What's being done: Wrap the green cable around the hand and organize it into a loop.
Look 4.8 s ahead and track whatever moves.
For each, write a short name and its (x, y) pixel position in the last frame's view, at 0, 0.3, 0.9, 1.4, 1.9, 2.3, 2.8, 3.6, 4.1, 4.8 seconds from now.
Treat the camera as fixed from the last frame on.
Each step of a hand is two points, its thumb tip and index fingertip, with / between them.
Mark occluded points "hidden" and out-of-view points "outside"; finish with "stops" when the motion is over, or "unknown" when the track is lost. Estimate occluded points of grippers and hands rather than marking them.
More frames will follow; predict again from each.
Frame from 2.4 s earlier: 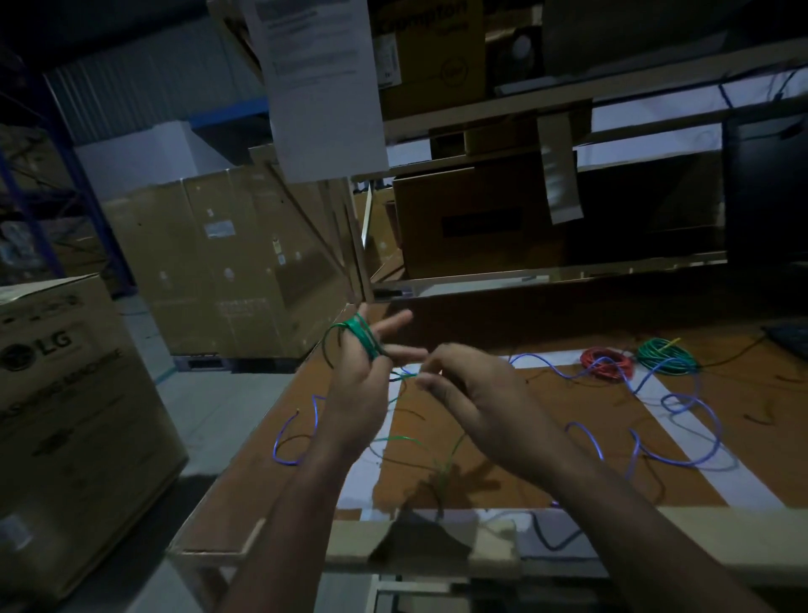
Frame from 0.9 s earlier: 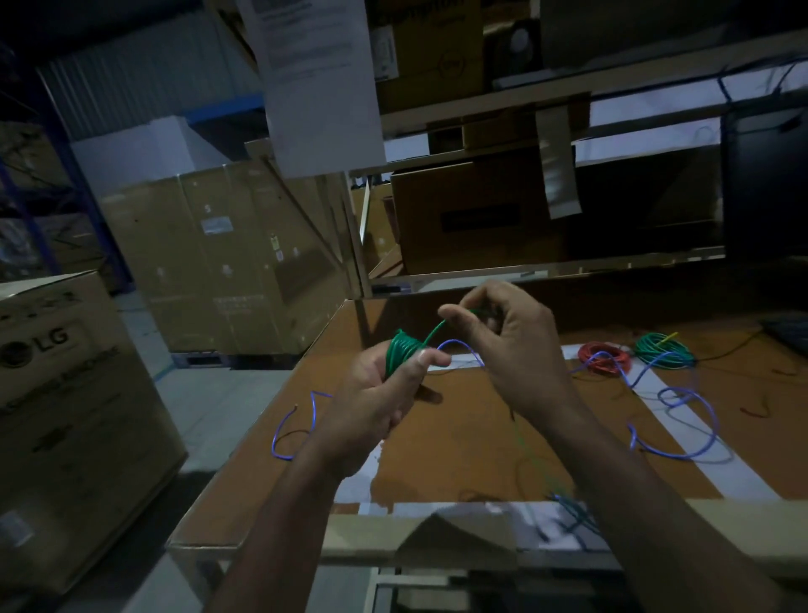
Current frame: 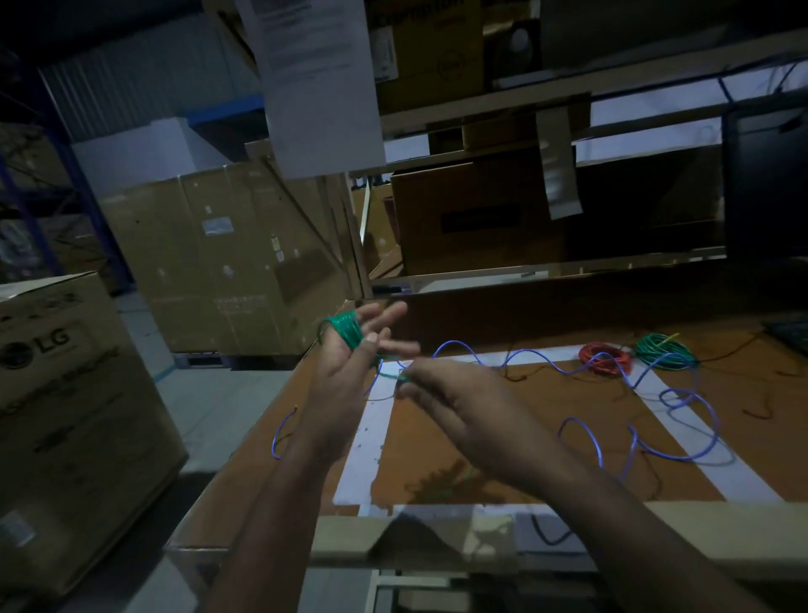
green cable: (346, 331) (399, 346) (358, 352) (364, 342) (370, 351) (348, 335) (406, 357) (450, 365) (455, 347) (489, 343)
left hand: (371, 328)/(380, 309) (413, 344)/(435, 355) (347, 320)/(366, 320) (373, 337)/(391, 337) (374, 336)/(392, 343) (358, 324)/(381, 322) (416, 355)/(432, 380) (431, 337)/(453, 362) (456, 335)/(448, 325) (475, 323)/(483, 314)
right hand: (402, 383)/(396, 383) (440, 336)/(442, 330) (423, 427)/(419, 416) (423, 364)/(416, 368) (466, 357)/(462, 327) (408, 425)/(414, 424) (444, 351)/(448, 346) (468, 326)/(460, 337) (477, 313)/(465, 322) (493, 314)/(484, 326)

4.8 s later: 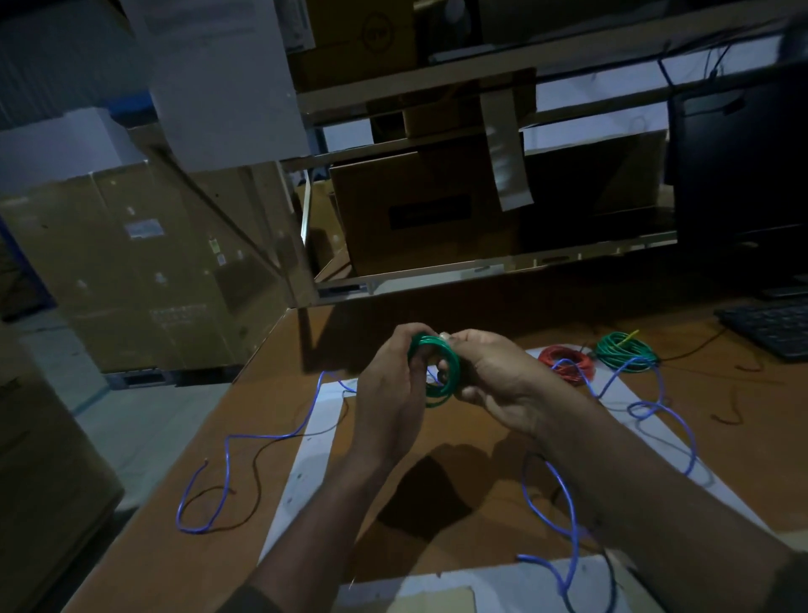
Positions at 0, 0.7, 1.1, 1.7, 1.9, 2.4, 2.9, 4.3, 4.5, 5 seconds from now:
green cable: (437, 364) (422, 360) (417, 354) (431, 369) (434, 383) (447, 382) (432, 376) (635, 362) (643, 367) (579, 346)
brown twist tie: (732, 418) (732, 418) (732, 418) (732, 418) (732, 418) (732, 418) (732, 418) (725, 395) (716, 416) (685, 340)
left hand: (419, 342)/(428, 329) (411, 343)/(432, 340) (417, 340)/(430, 343) (406, 341)/(430, 358) (416, 342)/(439, 369) (441, 357)/(450, 372) (419, 346)/(438, 363) (612, 320)/(621, 359) (623, 325)/(634, 362) (557, 315)/(575, 339)
right hand: (440, 329)/(431, 343) (434, 358)/(434, 336) (434, 343)/(432, 352) (447, 339)/(441, 335) (444, 349)/(437, 345) (457, 336)/(442, 336) (435, 360)/(428, 331) (730, 385)/(723, 384) (723, 410)/(731, 418) (707, 341)/(703, 343)

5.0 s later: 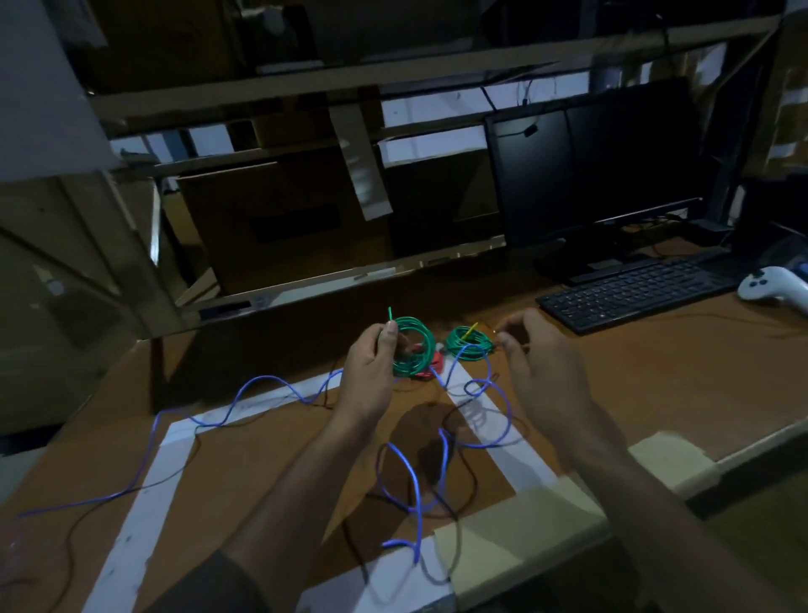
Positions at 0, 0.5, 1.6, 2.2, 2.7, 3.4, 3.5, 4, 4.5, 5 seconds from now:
green cable: (412, 345) (287, 358) (283, 342) (279, 347) (282, 352) (287, 353) (288, 357) (299, 362) stops
brown twist tie: (490, 330) (303, 361) (261, 330) (253, 331) (262, 326) (260, 324) (259, 326) (294, 335) stops
left hand: (390, 319)/(408, 340) (258, 343)/(283, 346) (253, 331)/(295, 343) (244, 338)/(282, 346) (265, 343)/(280, 358) (273, 333)/(288, 324) (275, 332)/(288, 324) (284, 333)/(303, 330) (290, 335)/(298, 333) (291, 336)/(298, 333)
right hand: (503, 329)/(501, 330) (317, 356)/(314, 350) (291, 353)/(290, 342) (285, 365)/(284, 353) (285, 368)/(284, 355) (298, 353)/(296, 341) (304, 345)/(301, 333) (315, 332)/(310, 318) (313, 336)/(318, 322) (317, 336)/(316, 325)

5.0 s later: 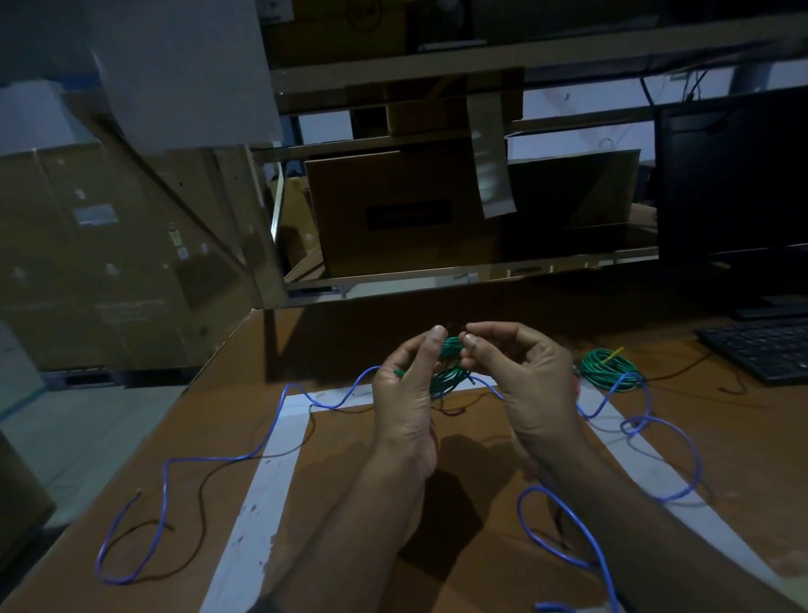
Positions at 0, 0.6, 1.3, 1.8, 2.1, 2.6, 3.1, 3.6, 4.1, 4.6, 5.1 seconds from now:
green cable: (448, 364) (451, 366) (451, 367) (451, 366) (451, 365) (451, 368) (450, 378) (453, 378) (442, 377) (425, 375) (443, 376)
brown twist tie: (460, 334) (463, 332) (463, 331) (465, 330) (464, 330) (460, 333) (462, 340) (461, 334) (467, 342) (453, 394) (467, 403)
left hand: (445, 333)/(448, 331) (449, 331)/(452, 331) (447, 333)/(453, 332) (448, 332)/(453, 331) (446, 332)/(451, 332) (449, 333)/(455, 334) (449, 336)/(456, 336) (452, 336)/(460, 332) (445, 334)/(444, 340) (417, 329)/(414, 328) (431, 338)/(432, 332)
right hand: (471, 338)/(471, 325) (474, 338)/(474, 325) (474, 337)/(474, 326) (475, 337)/(475, 324) (473, 336)/(473, 324) (469, 340)/(468, 328) (466, 346)/(495, 329) (470, 338)/(465, 324) (505, 325)/(494, 320) (483, 332)/(473, 330) (460, 353)/(458, 338)

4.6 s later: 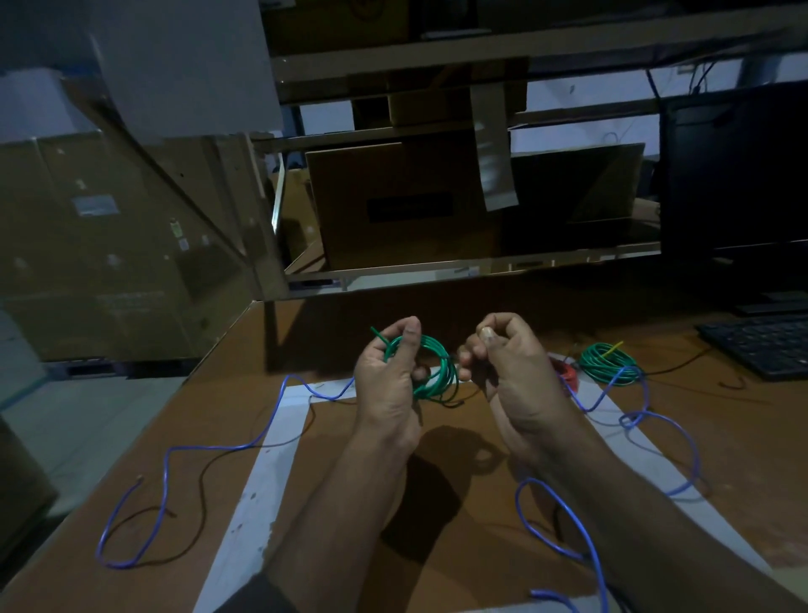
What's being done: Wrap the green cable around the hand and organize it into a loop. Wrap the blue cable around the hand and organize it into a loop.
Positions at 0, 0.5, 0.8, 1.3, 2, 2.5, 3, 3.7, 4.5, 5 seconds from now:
green cable: (424, 367) (440, 368) (454, 353) (636, 340) (575, 422) (615, 414) (619, 430) stops
blue cable: (568, 388) (568, 388) (568, 388) (568, 388) (576, 397) (532, 386) (537, 438) (539, 537) (373, 528) (297, 521)
brown twist tie: (452, 386) (466, 395) hidden hidden hidden hidden hidden hidden hidden hidden
left hand: (417, 321)/(414, 320) (431, 330)/(432, 324) (447, 328)/(446, 315) (525, 360)/(524, 353) (579, 432)/(560, 420) (518, 455)/(510, 451) (489, 439)/(489, 437) outside (197, 498)/(171, 577) (334, 469)/(384, 477)
right hand: (483, 324)/(473, 322) (459, 345)/(458, 330) (470, 342)/(475, 327) (658, 329)/(670, 328) (584, 404)/(603, 406) (629, 392)/(642, 411) (567, 475)/(568, 508) (463, 535)/(405, 517) (328, 537)/(335, 497) (323, 610)/(333, 605)

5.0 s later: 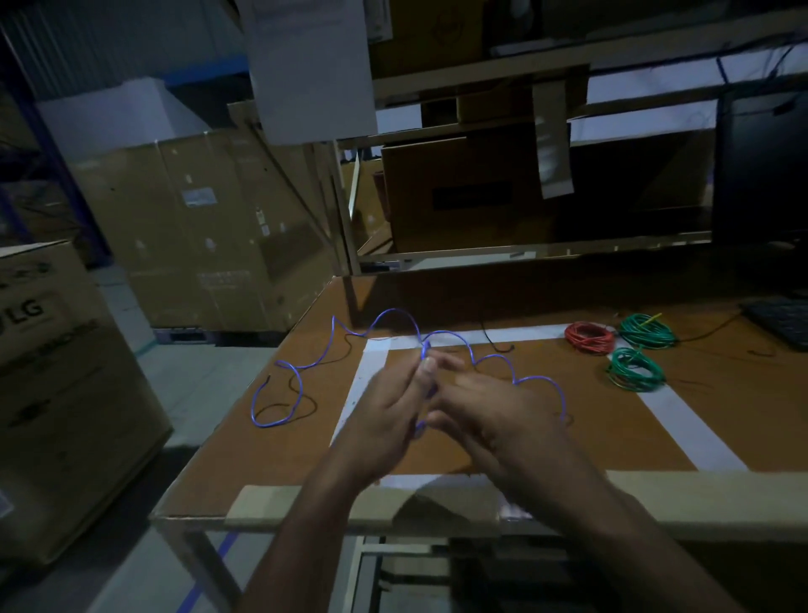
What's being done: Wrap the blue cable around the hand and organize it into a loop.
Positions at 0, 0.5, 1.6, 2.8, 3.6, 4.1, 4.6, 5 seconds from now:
blue cable: (427, 344) (428, 353) (431, 358) (432, 356) (381, 335) (432, 343) (348, 337) (416, 341)
left hand: (429, 353)/(458, 364) (407, 349)/(419, 380) (420, 343)/(442, 382) (419, 335)/(433, 371) (392, 325)/(436, 330) (409, 330)/(424, 361) (318, 295)/(342, 295) (418, 333)/(441, 359)
right hand: (431, 404)/(432, 413) (461, 370)/(455, 361) (459, 328)/(470, 346) (458, 323)/(479, 349) (433, 399)/(439, 411) (445, 336)/(463, 359) (450, 411)/(431, 398) (448, 334)/(458, 320)

